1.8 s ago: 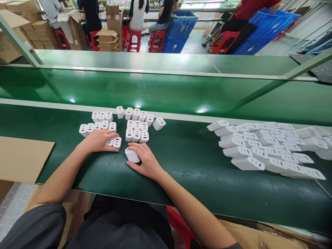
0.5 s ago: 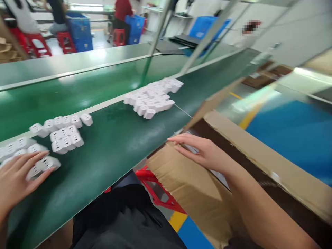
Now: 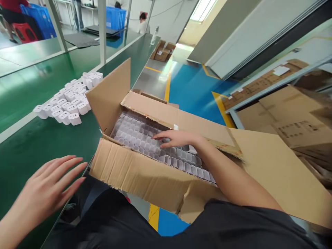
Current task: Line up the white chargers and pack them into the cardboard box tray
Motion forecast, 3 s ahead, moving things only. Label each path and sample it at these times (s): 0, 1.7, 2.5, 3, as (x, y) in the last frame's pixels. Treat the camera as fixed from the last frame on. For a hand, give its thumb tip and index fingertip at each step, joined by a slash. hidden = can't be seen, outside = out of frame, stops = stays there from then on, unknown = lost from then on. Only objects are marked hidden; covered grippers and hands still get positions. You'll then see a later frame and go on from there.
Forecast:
row of white chargers: hidden (171, 159) (111, 145) outside
right hand: (160, 147)/(151, 140) (179, 162)/(162, 159) (94, 147)/(94, 142) outside

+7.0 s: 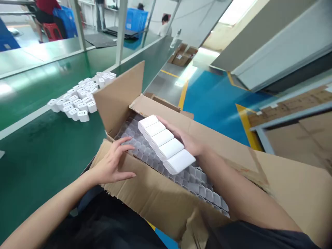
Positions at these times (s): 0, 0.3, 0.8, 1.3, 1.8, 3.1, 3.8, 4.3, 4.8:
row of white chargers: (161, 137) (115, 151) (42, 198) (33, 202) (32, 210) hidden hidden hidden hidden
white charger: (179, 162) (124, 173) outside outside (8, 213) outside stops
left hand: (134, 173)/(134, 149) (96, 179)/(89, 169) outside outside outside unknown
right hand: (164, 154)/(152, 117) (97, 171)/(84, 146) outside outside outside (14, 208)/outside (182, 166)/(168, 157) (199, 185)/(175, 171) (196, 191)/(173, 182)

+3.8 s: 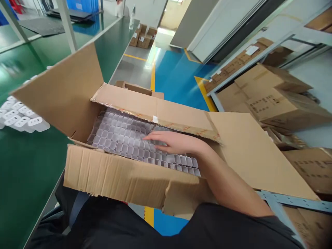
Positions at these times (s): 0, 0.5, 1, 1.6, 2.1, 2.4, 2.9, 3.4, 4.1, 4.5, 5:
row of white chargers: hidden (157, 163) (157, 163) (153, 159) (87, 217) outside hidden outside outside outside outside
white charger: hidden (167, 165) (167, 165) (162, 165) (97, 222) outside hidden outside outside outside outside
white charger: hidden (174, 166) (174, 166) (133, 201) outside outside hidden outside outside outside outside
right hand: (155, 146)/(142, 141) (173, 157)/(151, 153) (172, 163)/(153, 163) (167, 165)/(151, 158) unknown

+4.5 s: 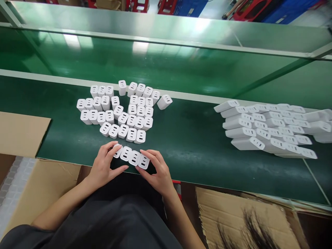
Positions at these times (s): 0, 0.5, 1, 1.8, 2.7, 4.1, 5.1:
row of white chargers: (121, 152) (163, 156) (177, 147) (154, 158) (134, 157) stops
white charger: (135, 158) (170, 170) (176, 161) (168, 156) (148, 160) (150, 160) (160, 161)
white charger: (144, 161) (178, 181) (178, 173) (180, 154) (159, 164) (160, 161) (187, 157)
left hand: (125, 163)/(122, 146) (160, 178)/(172, 152) (160, 173)/(194, 147) (145, 165)/(150, 144) (139, 166)/(141, 146) stops
right hand: (139, 164)/(141, 150) (166, 177)/(177, 166) (171, 172)/(186, 158) (172, 155)/(178, 144) (152, 167)/(153, 154) (151, 169)/(155, 152) (181, 166)/(195, 149)

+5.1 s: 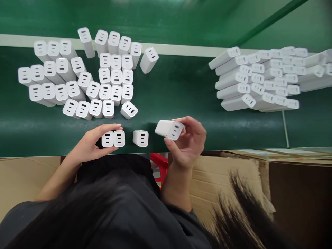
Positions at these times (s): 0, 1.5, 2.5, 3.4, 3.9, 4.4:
white charger: (141, 138) (130, 138) (130, 139) (141, 133) (207, 116) (210, 115)
white charger: (170, 129) (142, 141) (142, 140) (149, 141) (149, 141) (146, 142)
left hand: (116, 147)/(120, 126) (118, 147)/(125, 129) (118, 147)/(124, 129) (118, 147)/(124, 129) (132, 157)/(133, 128) (123, 149)/(123, 127)
right hand: (164, 139)/(180, 118) (129, 150)/(131, 126) (132, 146)/(124, 147) (143, 144)/(154, 131) (203, 117)/(225, 110) (149, 146)/(149, 131)

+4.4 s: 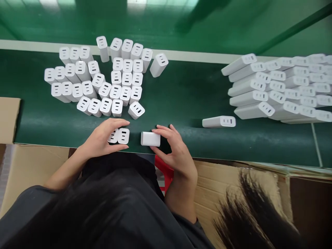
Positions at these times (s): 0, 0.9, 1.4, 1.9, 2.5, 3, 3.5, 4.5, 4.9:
white charger: (136, 110) (136, 110) (136, 110) (136, 110) (136, 110) (136, 110) (136, 110) (134, 110) (128, 114)
row of white chargers: (118, 136) (116, 135) (117, 135) (117, 136) (92, 128) (114, 134) (122, 132) (50, 122) (42, 122)
white charger: (150, 139) (131, 136) (131, 134) (131, 135) (120, 126) (132, 129) (137, 126) (65, 117) (59, 116)
left hand: (127, 146)/(129, 124) (130, 143)/(130, 126) (128, 143)/(129, 127) (130, 142)/(131, 125) (124, 139)/(108, 111) (128, 134)/(125, 121) (130, 133)/(132, 121) (66, 124)/(59, 111) (58, 123)/(43, 103)
right hand: (154, 146)/(154, 130) (131, 144)/(133, 123) (134, 145)/(126, 143) (136, 141)/(130, 136) (139, 138)/(140, 122) (142, 144)/(132, 138) (140, 144)/(131, 135) (133, 118)/(135, 103) (137, 116)/(125, 107)

